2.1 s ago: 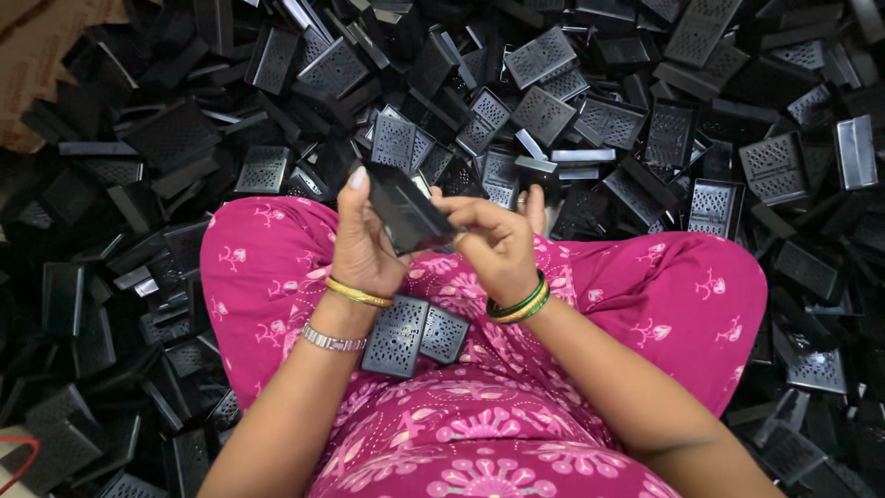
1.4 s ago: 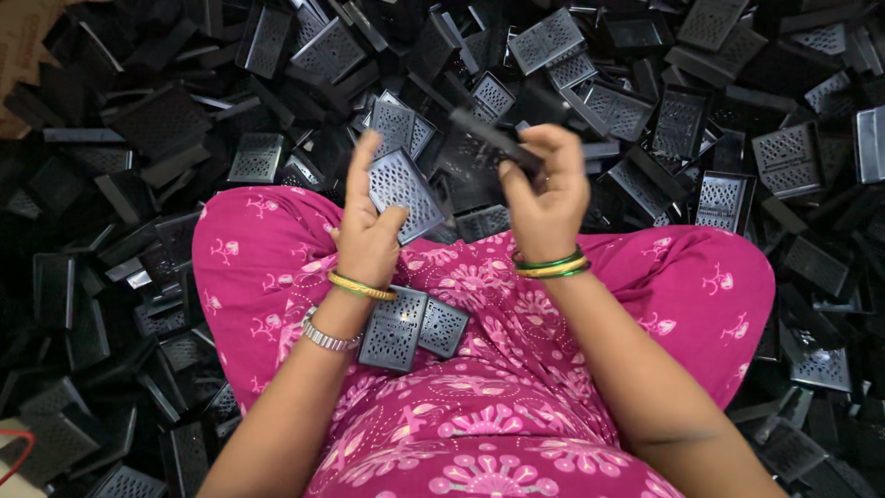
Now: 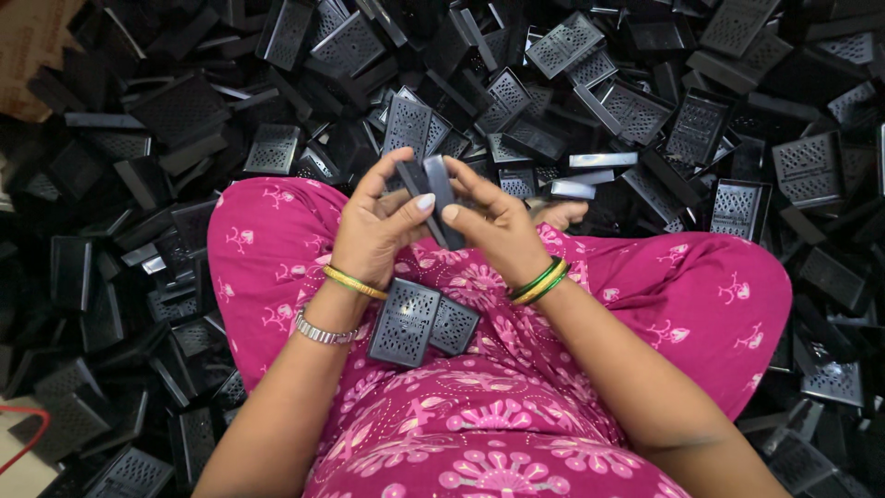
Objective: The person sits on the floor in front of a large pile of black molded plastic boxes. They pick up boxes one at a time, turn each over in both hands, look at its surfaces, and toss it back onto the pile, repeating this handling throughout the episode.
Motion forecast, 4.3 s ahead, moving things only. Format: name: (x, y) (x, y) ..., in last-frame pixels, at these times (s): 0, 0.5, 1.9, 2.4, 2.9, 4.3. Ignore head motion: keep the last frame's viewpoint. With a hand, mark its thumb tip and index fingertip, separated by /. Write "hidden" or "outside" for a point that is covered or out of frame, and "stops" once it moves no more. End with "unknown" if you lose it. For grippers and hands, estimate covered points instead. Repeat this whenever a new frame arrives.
black plastic box shell: (444, 199) (443, 218) (448, 316) stops
perforated black plastic insert: (419, 199) (438, 220) hidden hidden hidden hidden
black plastic box shell: hidden hidden (509, 191) (618, 119) (618, 129) (528, 165)
left hand: (424, 200)/(409, 147) (441, 226)/(419, 167) (513, 170)/(497, 186) (461, 151)/(460, 96) unknown
right hand: (450, 215)/(447, 162) (450, 231)/(439, 185) (502, 228)/(525, 168) (595, 150)/(631, 105) (593, 153)/(628, 107) (549, 203)/(530, 153)

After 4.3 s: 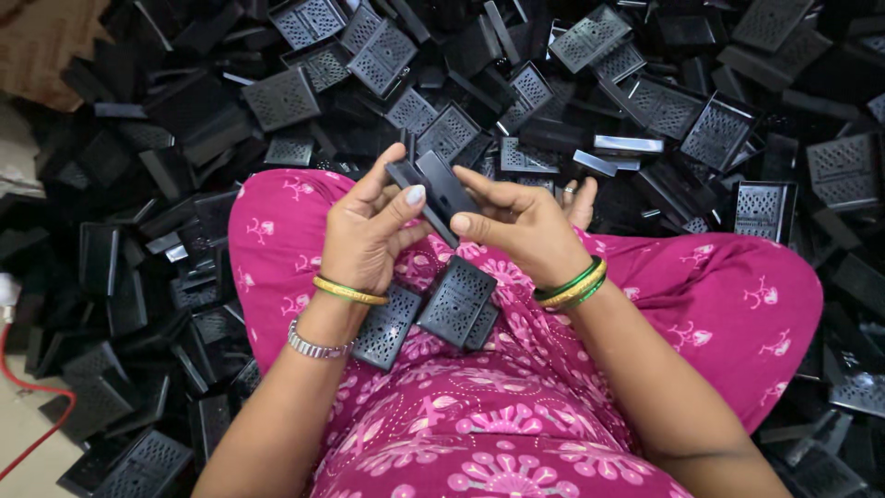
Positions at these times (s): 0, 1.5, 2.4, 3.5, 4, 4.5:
black plastic box shell: (445, 191) hidden (501, 63) (483, 119) (460, 147) (395, 256)
perforated black plastic insert: (419, 198) outside (436, 134) (472, 133) (459, 161) hidden
left hand: (415, 195)/(402, 149) outside (425, 112)/(438, 79) (478, 133)/(452, 91) (441, 166)/(434, 131) (411, 246)/(393, 224)
right hand: (460, 228)/(452, 178) (628, 4)/outside (565, 64)/(548, 53) (472, 155)/(473, 89) (474, 161)/(458, 143) (465, 122)/(462, 121)

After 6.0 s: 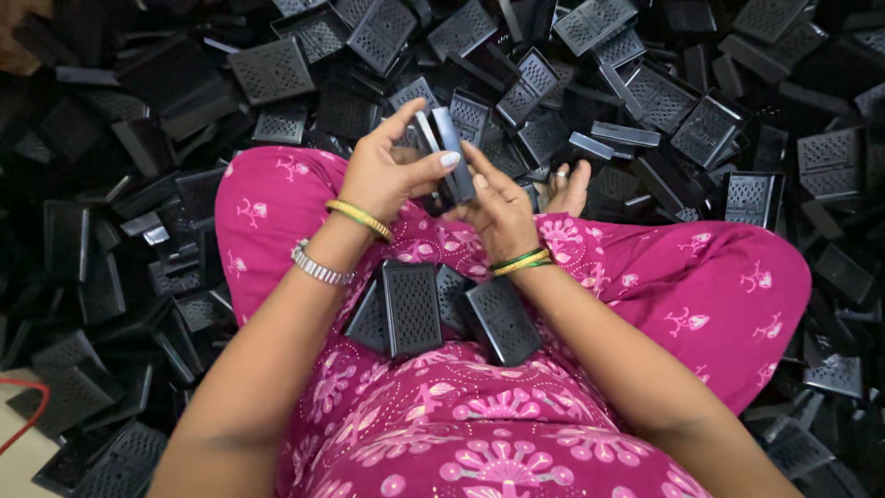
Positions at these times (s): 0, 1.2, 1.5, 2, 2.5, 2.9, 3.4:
black plastic box shell: (412, 307) (412, 307) (412, 307) (412, 307) (412, 307) (414, 358) (418, 367)
black plastic box shell: (452, 152) (464, 195) (473, 188) (457, 199) (460, 218) (467, 225) (510, 239)
perforated black plastic insert: (431, 149) (434, 187) (433, 190) (449, 202) (458, 218) hidden hidden
left hand: (446, 161)/(423, 103) (446, 191)/(411, 138) (446, 192)/(410, 141) (464, 208)/(435, 155) (459, 206)/(463, 183) (447, 293)/(411, 249) (434, 341)/(395, 278)
right hand: (484, 178)/(464, 149) (482, 204)/(465, 182) (491, 204)/(465, 171) (478, 212)/(462, 181) (470, 223)/(467, 184) (476, 225)/(471, 214) (525, 211)/(512, 219)

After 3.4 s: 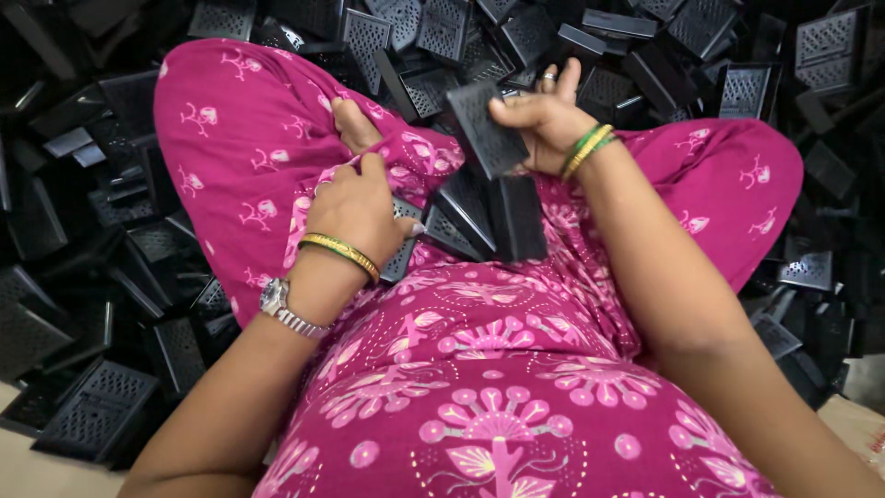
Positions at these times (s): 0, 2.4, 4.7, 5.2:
black perforated plastic box: (517, 219) (592, 242) hidden hidden
left hand: (414, 226)/(369, 163) (596, 262)/(600, 218) outside (402, 11)/outside
right hand: (500, 94)/(487, 108) outside unknown

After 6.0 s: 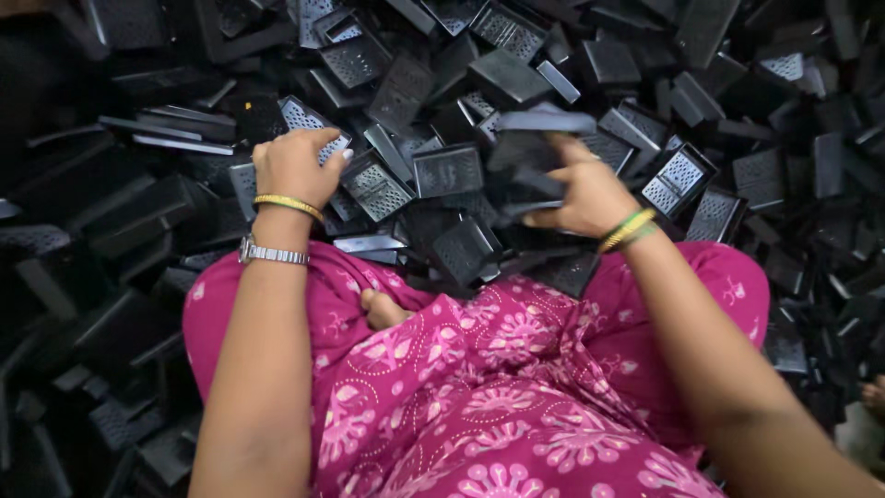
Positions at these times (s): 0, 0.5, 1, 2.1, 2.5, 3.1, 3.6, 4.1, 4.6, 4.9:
black plastic box shell: hidden (593, 178) (545, 238) (632, 147) (629, 148) (646, 139) (634, 137) (544, 196) (518, 242) (501, 269)
perforated black plastic insert: hidden hidden hidden hidden hidden hidden (468, 78) (509, 187) (481, 244) (490, 271)
left hand: (347, 157)/(336, 137) (491, 247)/(478, 217) (508, 221)/(504, 228) (248, 47)/(221, 31) (396, 169)/(361, 154) (440, 92)/(412, 76) (488, 102)/(439, 85) (519, 228)/(496, 185) (517, 278)/(460, 207) (518, 298)/(465, 223)
right hand: (531, 222)/(531, 182) (590, 201)/(599, 198) (556, 276)/(566, 196) (604, 176)/(623, 135) (603, 174)/(621, 134) (618, 167)/(638, 124) (608, 170)/(625, 126) (554, 232)/(534, 184) (539, 275)/(516, 229) (528, 295)/(502, 254)

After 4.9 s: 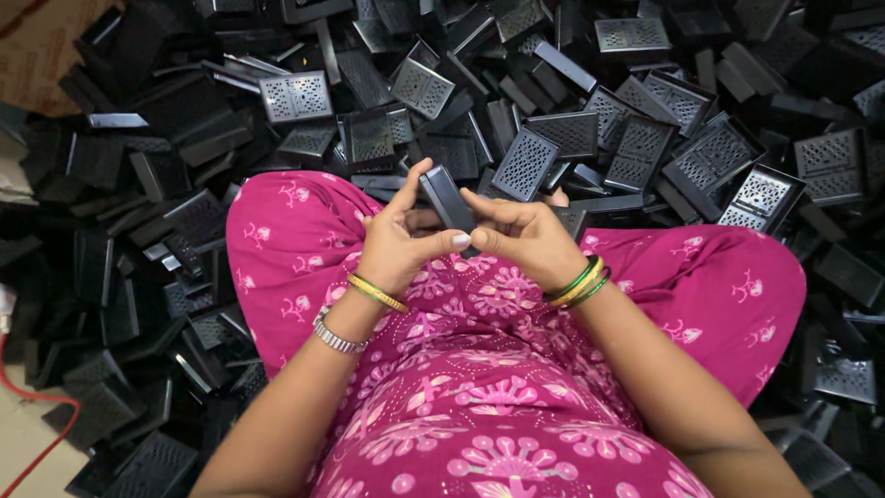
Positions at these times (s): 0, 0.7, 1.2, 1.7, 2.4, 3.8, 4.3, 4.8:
black plastic box shell: (449, 205) (486, 272) (479, 275) (468, 266) (480, 332) stops
perforated black plastic insert: (441, 208) (485, 272) (478, 276) (467, 268) hidden hidden hidden hidden
black plastic box shell: hidden hidden hidden hidden (549, 175) (464, 245) (497, 217) (465, 229)
perforated black plastic insert: hidden hidden hidden hidden hidden (449, 236) (471, 225) (457, 231)
left hand: (461, 237)/(426, 158) (475, 285)/(455, 220) (481, 301)/(458, 227) (457, 285)/(456, 251) (470, 190)/(460, 186) (436, 207)/(436, 171) (475, 230)/(455, 180) (453, 247)/(444, 205)
right hand: (475, 237)/(462, 196) (469, 236)/(471, 188) (498, 221)/(472, 205) (481, 269)/(471, 243) (541, 190)/(555, 156) (452, 295)/(475, 205) (504, 231)/(500, 196) (468, 277)/(468, 227)

